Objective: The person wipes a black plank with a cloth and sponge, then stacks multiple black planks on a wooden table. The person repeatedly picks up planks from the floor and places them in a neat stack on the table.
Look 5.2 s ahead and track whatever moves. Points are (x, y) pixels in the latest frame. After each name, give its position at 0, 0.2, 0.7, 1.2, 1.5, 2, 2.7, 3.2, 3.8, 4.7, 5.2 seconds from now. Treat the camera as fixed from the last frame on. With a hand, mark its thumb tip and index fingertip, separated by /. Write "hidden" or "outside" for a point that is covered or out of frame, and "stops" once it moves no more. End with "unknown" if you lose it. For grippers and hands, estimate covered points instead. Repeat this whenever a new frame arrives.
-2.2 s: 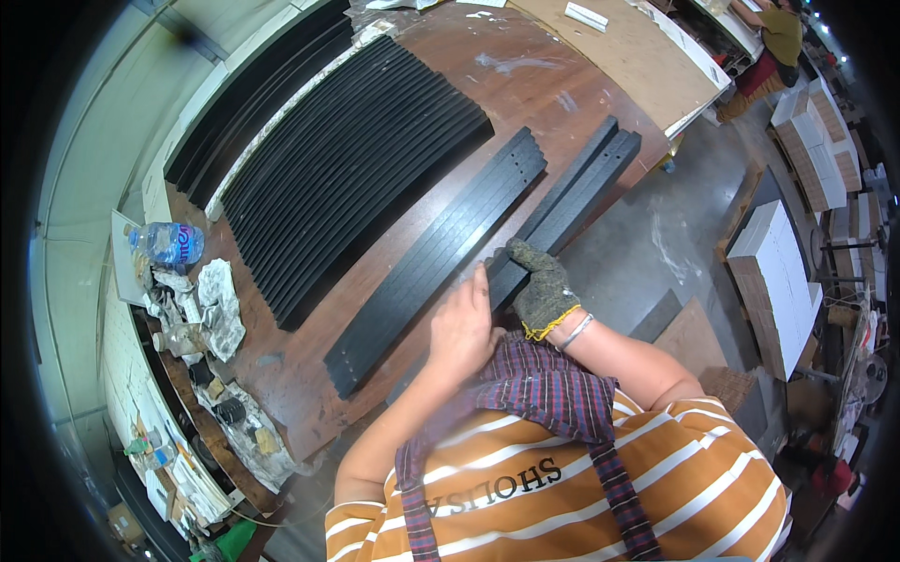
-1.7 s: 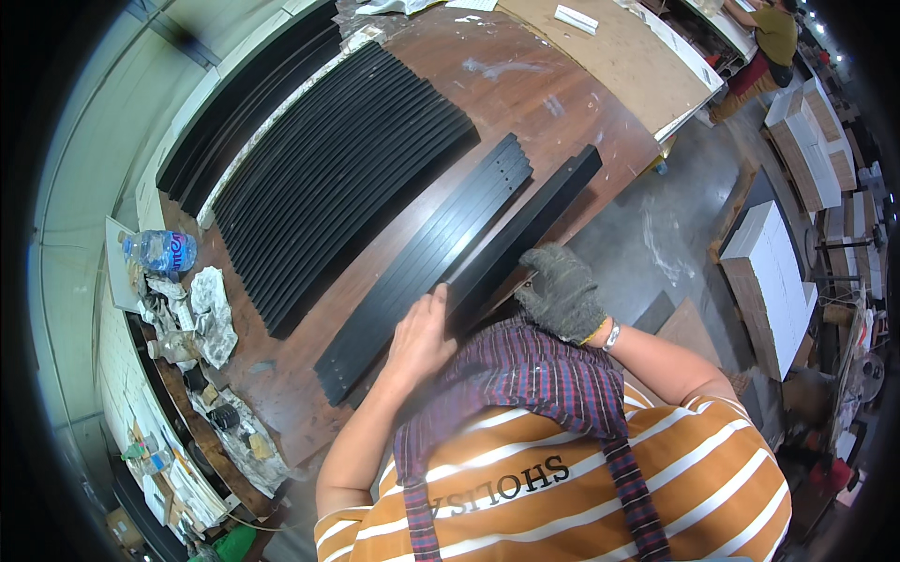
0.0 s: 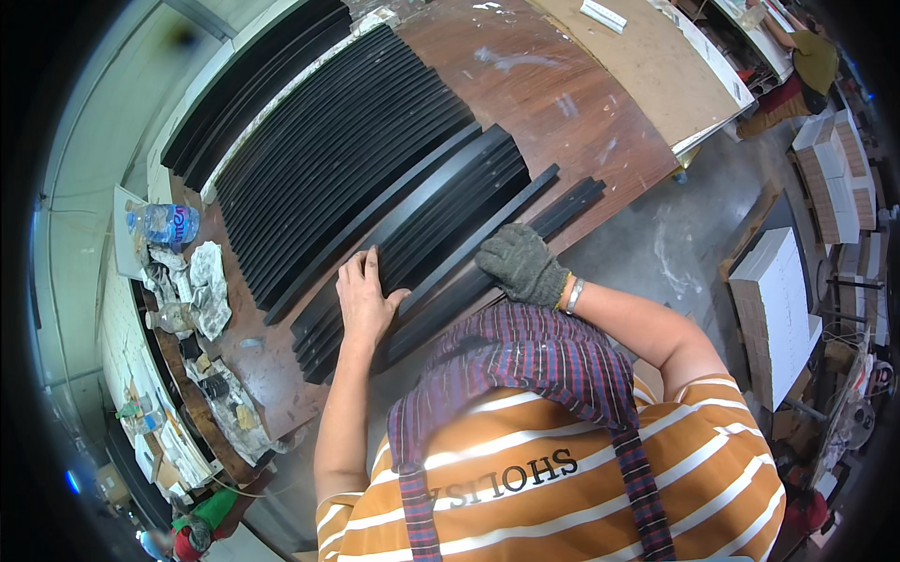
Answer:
bundle of black planks: (471, 274) (473, 276) (480, 281) (478, 284) (480, 282) (479, 281) (485, 290) (487, 290) (469, 292) (471, 287) (441, 307)
bundle of black planks: (415, 246) (426, 250) (437, 263) (443, 260) (445, 263) (440, 236) (423, 240) stops
left hand: (402, 294)/(373, 253) (410, 298)/(385, 256) (402, 277)/(413, 281) (421, 241)/(407, 263) (429, 247)/(419, 237) (438, 278)/(410, 225) (459, 319)/(445, 279) (441, 330)/(443, 297) (419, 298)/(397, 266) (436, 308)/(433, 281) (349, 368)/(336, 372)
right hand: (494, 272)/(482, 260) (493, 270)/(483, 261) (497, 275)/(491, 269) (502, 279)/(490, 268) (499, 275)/(489, 266) (497, 278)/(482, 261) (476, 281)/(489, 259) (486, 284)/(492, 269) (503, 275)/(491, 268) (500, 283)/(474, 255) (504, 287)/(476, 241)

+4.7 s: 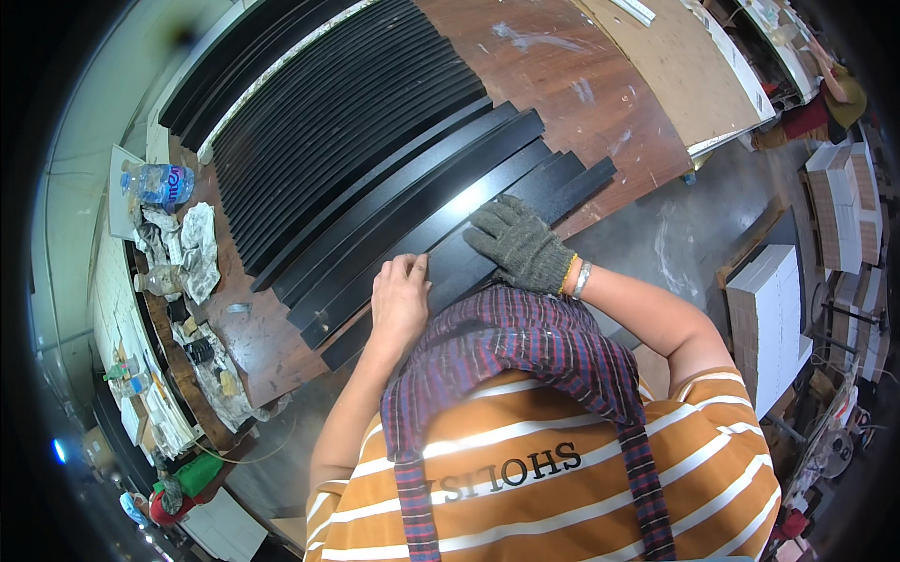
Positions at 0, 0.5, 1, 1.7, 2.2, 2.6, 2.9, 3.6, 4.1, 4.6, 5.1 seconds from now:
bundle of black planks: (464, 267) (441, 281) (445, 276) (464, 268) stops
bundle of black planks: (418, 208) (418, 208) (418, 208) (418, 208) (418, 208) (425, 226) (422, 228) (414, 217) (406, 212) (410, 233) (421, 236)
black plank: (366, 183) (366, 183) (366, 183) (366, 183) (366, 183) (366, 183) (366, 183) (366, 183) (372, 188) (377, 204) hidden
left hand: (427, 285)/(425, 257) (334, 340)/(320, 342) (342, 347)/(332, 357) (323, 324)/(307, 334) (325, 330)/(308, 329) (315, 317)/(296, 317) (318, 319)/(290, 316) (317, 308)/(299, 282) (273, 277)/(255, 277) (247, 293)/(249, 292) (303, 314)/(296, 319)
right hand: (494, 266)/(471, 234) (498, 270)/(473, 221) (563, 166)/(581, 137) (549, 149)/(556, 131) (572, 162)/(571, 136) (559, 152)/(560, 129) (565, 157)/(564, 125) (551, 150)/(535, 99) (520, 137)/(518, 83) (498, 106)/(509, 78) (524, 136)/(549, 130)

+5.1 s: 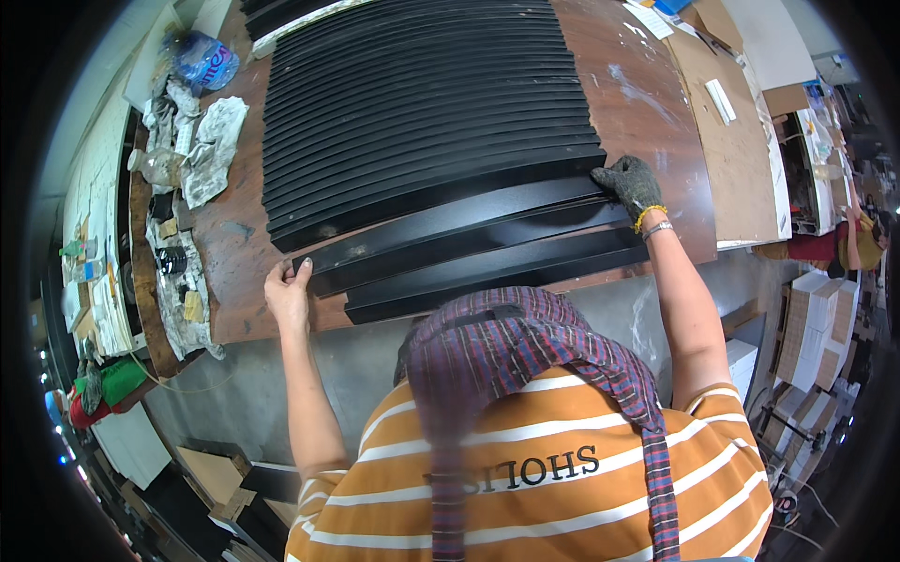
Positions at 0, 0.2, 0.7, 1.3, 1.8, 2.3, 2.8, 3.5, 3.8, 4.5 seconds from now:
bundle of black planks: (492, 274) (492, 274) (492, 274) (502, 270) (466, 239) (435, 220) (435, 222) hidden hidden hidden
bundle of black planks: (457, 225) (458, 208) (437, 184) (437, 184) (437, 184) hidden hidden hidden hidden hidden
black plank: hidden hidden hidden hidden hidden (440, 228) (440, 230) (440, 213) (442, 269) (433, 244)
left hand: (306, 260)/(293, 262) (303, 242)/(289, 247) (328, 270)/(310, 267) (347, 319)/(323, 294) (334, 297)/(305, 266) (283, 259)/(270, 242) (287, 263)/(279, 261) (268, 263)/(264, 260) (288, 295)/(292, 301) (240, 171)/(219, 154)
right hand: (595, 174)/(615, 178) (599, 170)/(623, 172) (616, 197)/(630, 194) (642, 251)/(659, 227) (614, 229)/(623, 180) (588, 194)/(608, 151) (609, 195)/(618, 191) (640, 185)/(639, 181) (609, 225)/(616, 232) (487, 242)/(495, 157)

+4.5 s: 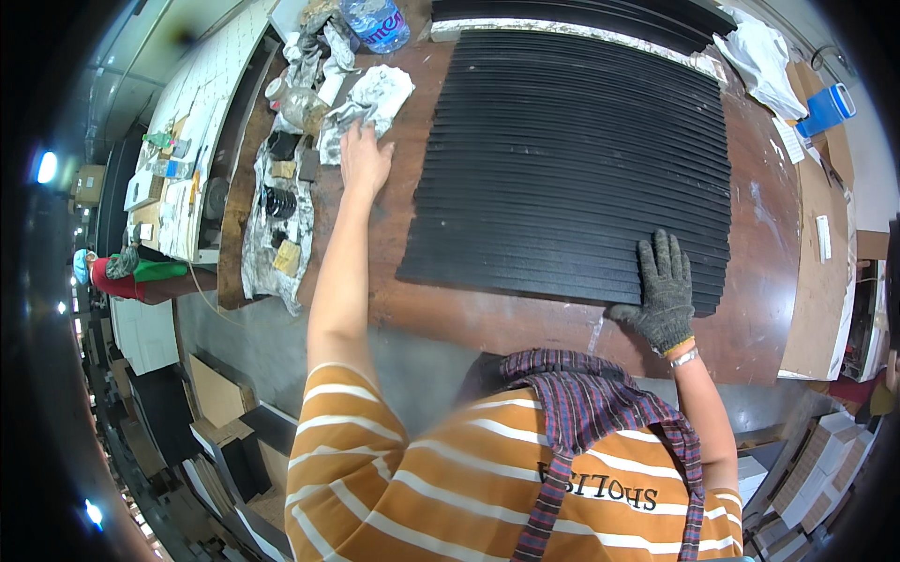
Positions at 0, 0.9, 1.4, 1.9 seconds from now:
white cloth: (368, 108) (412, 139) (537, 151) (576, 216)
left hand: (386, 146)/(368, 121) (436, 129)/(422, 119) (556, 159)/(549, 159) (567, 248)/(561, 237)
right hand: (611, 315)/(646, 243) (660, 278)/(686, 216) (672, 250)/(698, 200) (673, 246)/(697, 198)

